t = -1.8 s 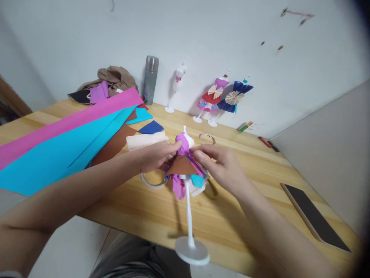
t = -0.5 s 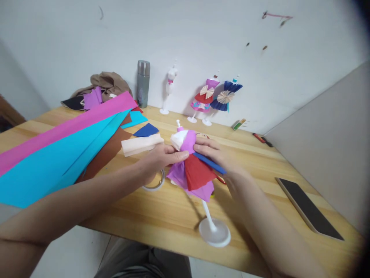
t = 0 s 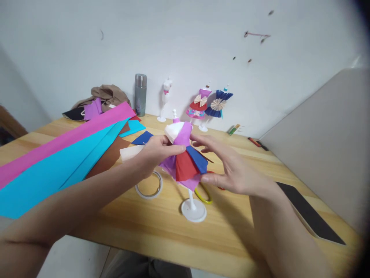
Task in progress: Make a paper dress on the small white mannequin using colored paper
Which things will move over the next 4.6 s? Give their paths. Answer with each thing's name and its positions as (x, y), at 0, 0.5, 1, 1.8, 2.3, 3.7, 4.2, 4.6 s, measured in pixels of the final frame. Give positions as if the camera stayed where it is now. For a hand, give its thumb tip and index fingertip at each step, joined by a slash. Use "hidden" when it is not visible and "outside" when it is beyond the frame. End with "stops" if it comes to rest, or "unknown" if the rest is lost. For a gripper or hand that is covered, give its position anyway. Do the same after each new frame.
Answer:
small white mannequin with multicolored paper dress: (185, 158) (187, 146) (183, 148) (184, 148) (183, 147) (186, 149) (183, 147) (194, 149)
left hand: (190, 149)/(187, 148) (192, 140)/(190, 135) (194, 151)/(194, 146) (189, 153)/(188, 152) (196, 157)/(194, 152) (193, 151)/(196, 147) (191, 149)/(194, 144) unknown
right hand: (196, 176)/(189, 137) (203, 149)/(196, 151) (207, 147)/(200, 148) (197, 154)/(197, 163) (193, 164)/(194, 169) (206, 146)/(200, 151) (204, 158)/(198, 162) (192, 140)/(190, 132)

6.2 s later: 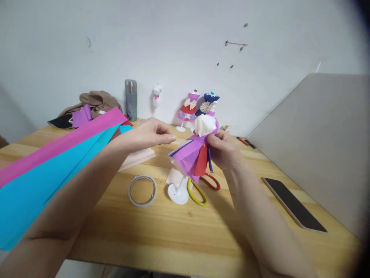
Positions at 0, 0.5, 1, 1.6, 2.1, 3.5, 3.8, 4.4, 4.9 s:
left hand: (178, 142)/(172, 146) (183, 157)/(181, 155) (185, 159)/(182, 154) (188, 152)/(180, 156) (185, 151)/(175, 158) (185, 150)/(181, 146) (187, 149)/(181, 150) (188, 150)/(185, 151) (184, 142)/(189, 134)
right hand: (207, 137)/(200, 136) (202, 140)/(198, 137) (210, 136)/(202, 134) (212, 136)/(202, 134) (202, 138)/(199, 135) (202, 145)/(196, 137) (199, 147)/(193, 130) (196, 142)/(196, 120) (200, 142)/(201, 117)

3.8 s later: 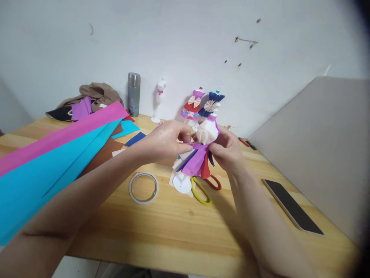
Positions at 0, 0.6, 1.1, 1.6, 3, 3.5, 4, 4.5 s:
small white mannequin with multicolored paper dress: (199, 150) (198, 145) (200, 148) (195, 146) (194, 144) stops
left hand: (194, 148)/(187, 148) (196, 148)/(192, 149) (191, 140)/(196, 132) (196, 144)/(194, 134) (197, 139)/(194, 136) (197, 144)/(197, 136) (196, 144)/(196, 134) (195, 144)/(193, 137)
right hand: (207, 146)/(200, 128) (203, 140)/(204, 118) (208, 141)/(209, 114) (201, 141)/(208, 144) (197, 139)/(206, 151) (198, 140)/(206, 150) (200, 140)/(208, 149) (197, 143)/(197, 148)

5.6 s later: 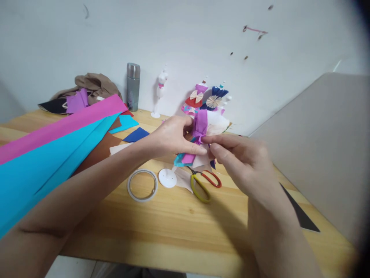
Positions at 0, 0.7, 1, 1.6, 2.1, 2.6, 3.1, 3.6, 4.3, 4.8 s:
small white mannequin with multicolored paper dress: (198, 141) (198, 141) (200, 142) (199, 142) (197, 143) (194, 143) (187, 140) (187, 144) (193, 146) (196, 145)
left hand: (205, 151)/(199, 139) (198, 134)/(195, 138) (200, 137)/(201, 139) (201, 137)/(198, 138) (200, 137)/(198, 136) (201, 139)/(198, 133) (191, 138)/(190, 130) (190, 140)/(196, 122) (189, 138)/(206, 129) unknown
right hand: (211, 146)/(199, 151) (203, 139)/(210, 142) (198, 140)/(213, 145) (201, 141)/(207, 144) (201, 142)/(203, 141) (197, 143)/(201, 140) (202, 137)/(206, 140) (190, 142)/(193, 145) (203, 144)/(196, 123) (195, 142)/(200, 121)

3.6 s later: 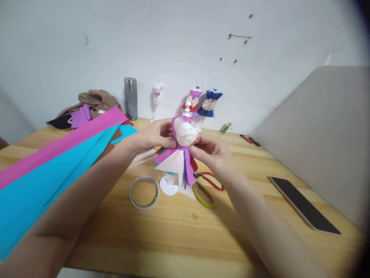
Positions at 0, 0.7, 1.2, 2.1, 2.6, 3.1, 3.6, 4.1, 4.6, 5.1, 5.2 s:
small white mannequin with multicolored paper dress: (181, 150) (187, 152) (189, 150) (186, 150) (185, 150) (185, 149) (187, 149) (188, 150) (196, 163) (203, 159) (204, 158)
left hand: (182, 146)/(189, 128) (183, 144)/(198, 134) unknown
right hand: (183, 148)/(188, 150) (195, 149)/(189, 129) (187, 148)/(192, 127) (188, 147)/(186, 130) (186, 148)/(184, 135) (196, 145)/(189, 129) (206, 133)/(197, 126) (206, 132)/(197, 130) (241, 132)/(203, 128) (228, 138)/(210, 124) (228, 138)/(213, 124)

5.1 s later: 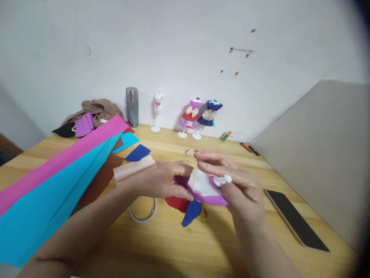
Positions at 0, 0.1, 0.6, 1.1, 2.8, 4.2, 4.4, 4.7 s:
small white mannequin with multicolored paper dress: (195, 192) (196, 191) (200, 192) (200, 190) (177, 153) (186, 160) stops
left hand: (199, 202)/(203, 194) (199, 202)/(204, 195) (206, 202)/(206, 196) (206, 197)/(202, 190) (183, 154)/(182, 148) (191, 144)/(196, 140) (190, 143)/(195, 140) (192, 145)/(195, 138)
right hand: (217, 180)/(201, 166) (216, 180)/(204, 167) (225, 191)/(204, 169) (227, 183)/(207, 163) (189, 165)/(189, 141) (198, 147)/(190, 143) unknown

